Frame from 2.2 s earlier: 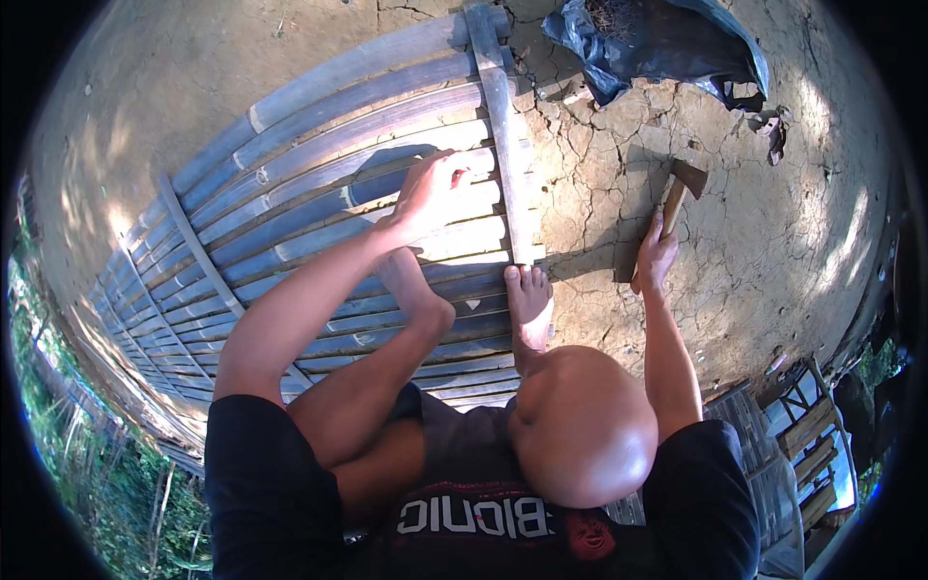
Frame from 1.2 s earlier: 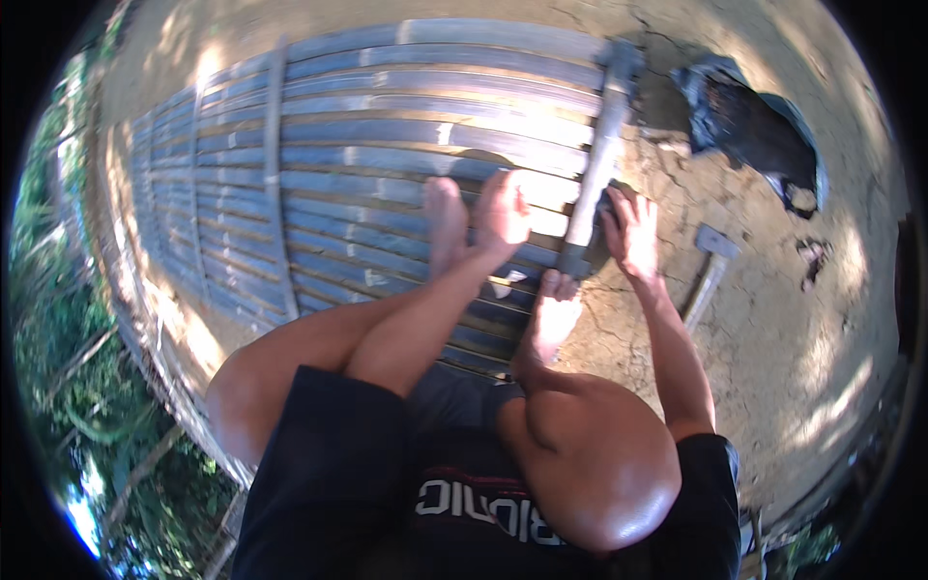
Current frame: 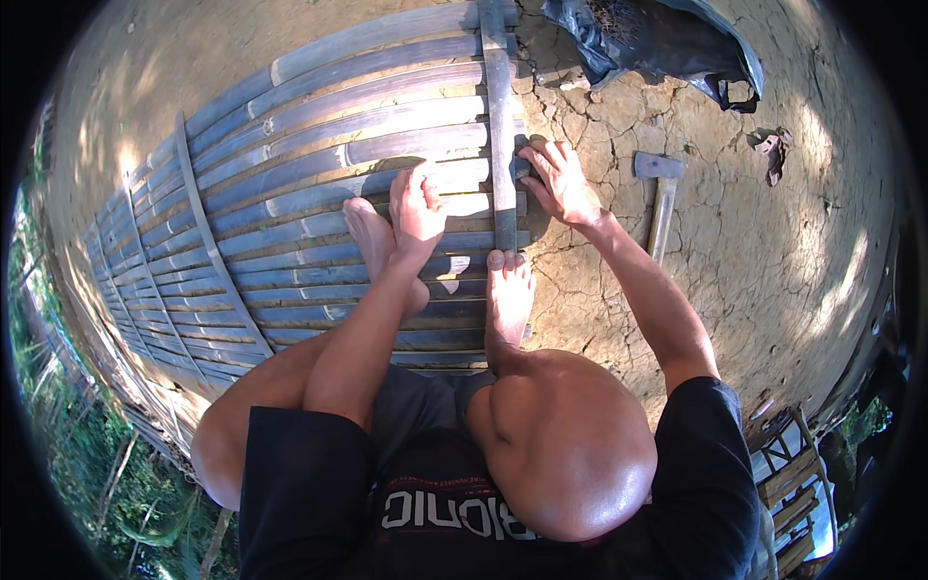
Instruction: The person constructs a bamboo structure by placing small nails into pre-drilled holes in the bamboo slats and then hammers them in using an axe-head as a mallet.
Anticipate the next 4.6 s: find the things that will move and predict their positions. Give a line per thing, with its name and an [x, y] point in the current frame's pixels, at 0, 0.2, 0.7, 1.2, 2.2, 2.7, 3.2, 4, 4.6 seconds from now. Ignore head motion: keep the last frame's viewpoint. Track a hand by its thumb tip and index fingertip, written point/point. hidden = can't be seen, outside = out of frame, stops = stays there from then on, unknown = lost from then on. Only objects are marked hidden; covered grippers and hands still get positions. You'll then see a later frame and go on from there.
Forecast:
small axe with wooden handle: [663, 203] [663, 203] [663, 203] [661, 209] [607, 207] stops
left hand: [435, 195]/[430, 165] [433, 192]/[428, 165] [438, 193]/[430, 163] [449, 178]/[448, 157] [495, 164]/[495, 163] [490, 166]/[495, 159] [491, 165]/[483, 152] [484, 175]/[491, 158] [489, 166]/[491, 160]
right hand: [528, 179]/[523, 151] [526, 178]/[522, 151] [524, 181]/[521, 150] [641, 229]/[672, 220] [603, 237]/[599, 243] stops

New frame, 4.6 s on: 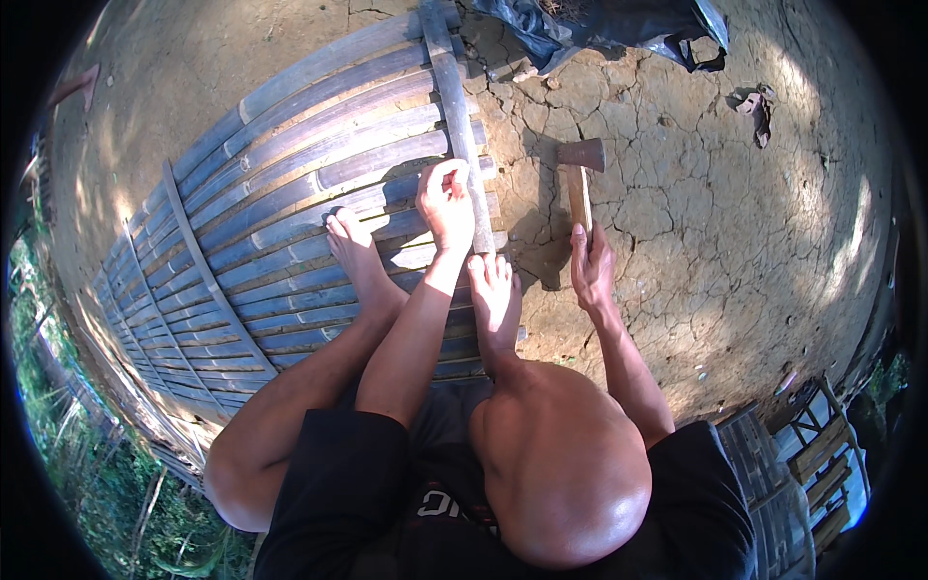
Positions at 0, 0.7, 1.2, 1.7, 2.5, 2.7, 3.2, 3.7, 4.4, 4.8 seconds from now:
small axe with wooden handle: [580, 190] [536, 191] [515, 190] [514, 191] [508, 196] [526, 195] [521, 193] [572, 166] [566, 167] [559, 168]
left hand: [458, 172]/[459, 165] [466, 168]/[464, 164] [465, 174]/[465, 164] [464, 174]/[465, 165] [465, 175]/[464, 170] [467, 176]/[467, 169] [465, 175]/[466, 166] [434, 186]/[427, 163] [435, 191]/[431, 168] [446, 199]/[435, 169]
right hand: [580, 226]/[580, 235] [539, 237]/[550, 218] [531, 233]/[537, 211] [529, 234]/[536, 214] [526, 238]/[534, 219] [528, 237]/[540, 210] [532, 230]/[540, 210] [572, 200]/[581, 194] [566, 202]/[573, 196] [563, 202]/[569, 192]

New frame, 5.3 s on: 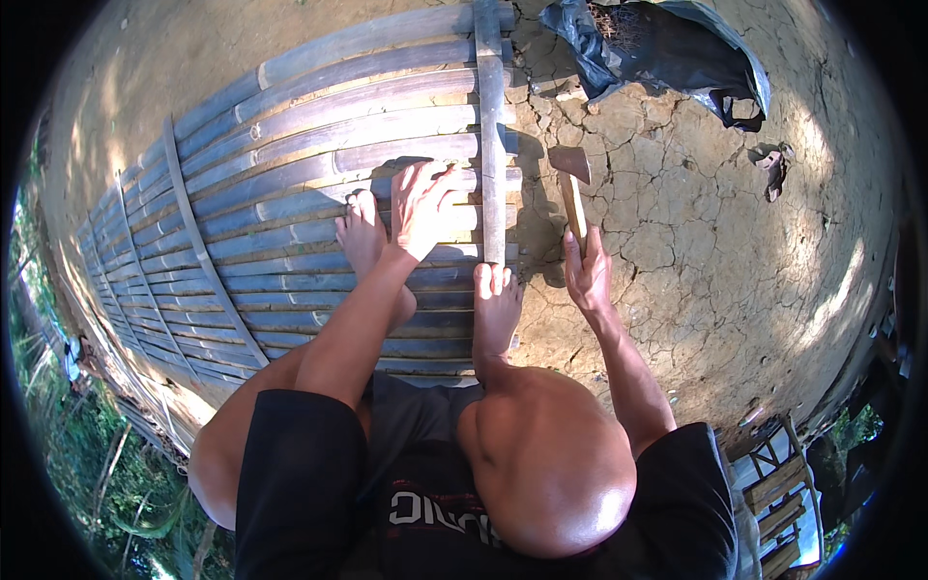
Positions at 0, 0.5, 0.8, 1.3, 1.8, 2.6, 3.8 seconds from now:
small axe with wooden handle: [573, 197] [532, 214] [536, 218] [523, 233] [541, 218] [546, 217] [535, 203]
right hand: [571, 234]/[576, 220] [545, 256]/[553, 230] [547, 257]/[555, 236] [559, 255]/[555, 223] [551, 255]/[558, 224] [561, 246]/[564, 223] [556, 235]/[563, 221]

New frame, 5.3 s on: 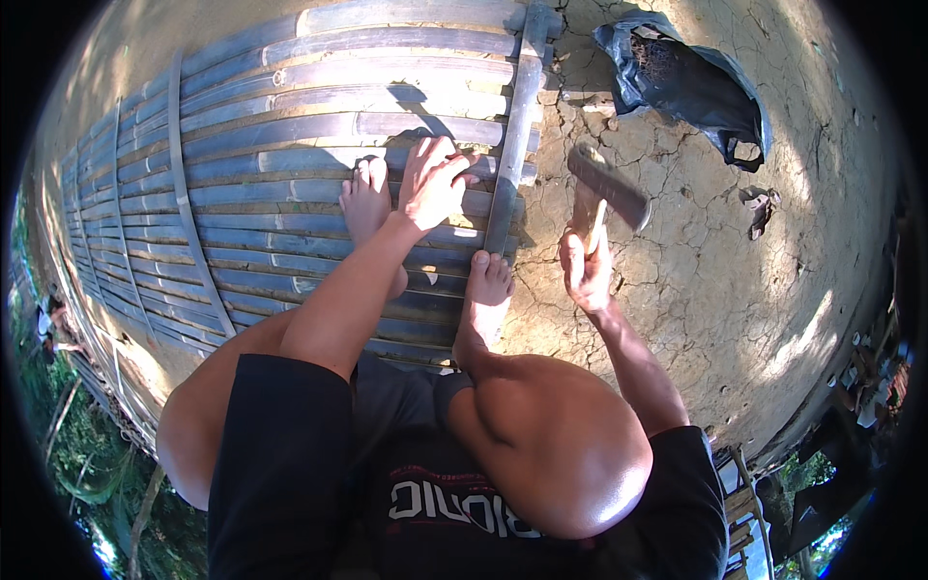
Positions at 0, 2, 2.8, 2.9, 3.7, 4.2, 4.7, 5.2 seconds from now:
small axe with wooden handle: [593, 207] [658, 236] stops
left hand: [471, 177]/[475, 159] [426, 172]/[426, 142] [310, 242]/[310, 215] [306, 248]/[305, 224] [320, 225]/[304, 184] [276, 223]/[268, 188] [290, 183]/[295, 151] [505, 230]/[507, 223]
right hand: [566, 235]/[572, 229] [647, 181]/[655, 168] [454, 173]/[456, 122] [454, 177]/[456, 123] [468, 163]/[473, 135] [672, 90]/[674, 88] [664, 70]/[662, 76] [512, 235]/[504, 237]

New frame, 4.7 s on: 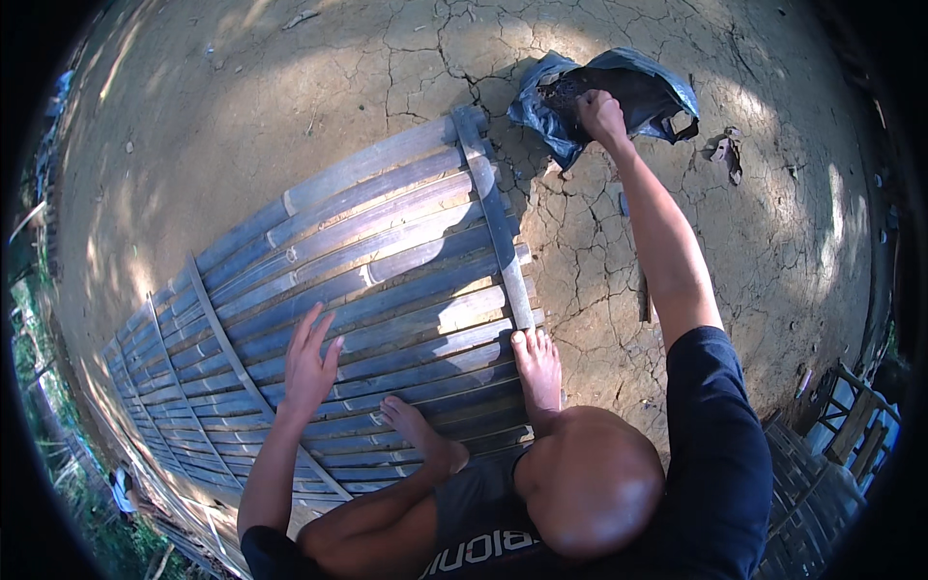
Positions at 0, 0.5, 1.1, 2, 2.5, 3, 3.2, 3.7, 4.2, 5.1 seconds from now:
small axe with wooden handle: [632, 239] [632, 239] [652, 232] [596, 275] [625, 281] stops
small metal nail: hidden [522, 308] hidden hidden hidden hidden hidden hidden [499, 289] [512, 285]
left hand: [337, 341]/[331, 315] [523, 309]/[524, 301] [483, 307]/[488, 301] [482, 306]/[488, 291] [476, 314]/[481, 309] [477, 310]/[480, 305] [478, 311]/[482, 303] [477, 311]/[482, 302] [497, 296]/[495, 286] [509, 286]/[508, 283]
right hand: [580, 95]/[583, 99] [531, 310]/[525, 314] [646, 247]/[669, 234] [591, 283]/[603, 289] [578, 295]/[590, 272] [529, 294]/[523, 266] [528, 292]/[523, 265] [531, 291]/[524, 265] [617, 285]/[642, 263] [623, 291]/[620, 292]

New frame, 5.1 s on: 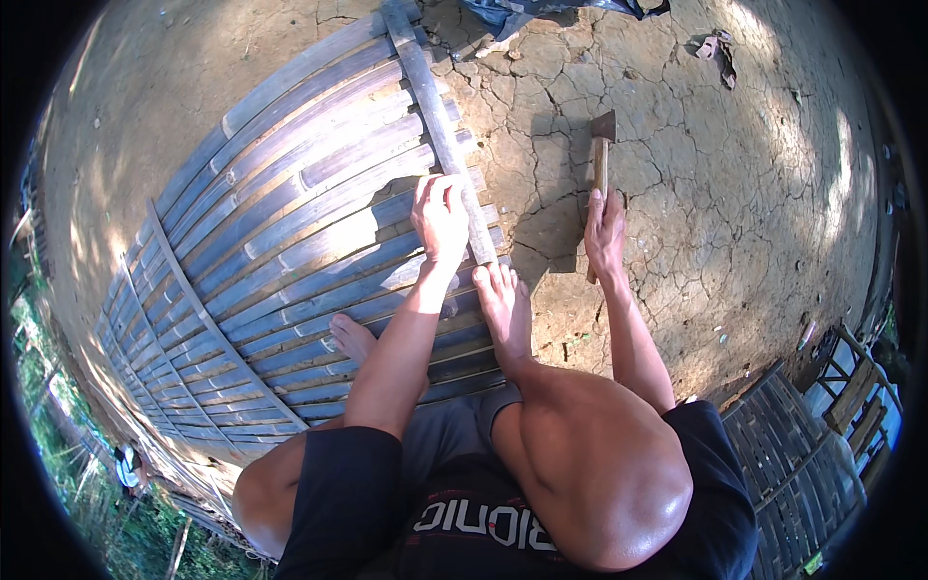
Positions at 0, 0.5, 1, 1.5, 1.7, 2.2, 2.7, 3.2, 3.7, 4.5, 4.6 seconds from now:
small axe with wooden handle: [599, 171] [544, 189] [508, 199] [509, 199] [520, 205] [578, 196] stops
right hand: [597, 191]/[596, 196] [549, 234]/[556, 220] [528, 241]/[533, 217] [529, 243]/[531, 221] [533, 244]/[539, 221] [512, 321]/[515, 261] [575, 219]/[606, 189] [544, 297]/[549, 291] [589, 217]/[613, 197] [579, 231]/[585, 235] [582, 231]/[587, 244]

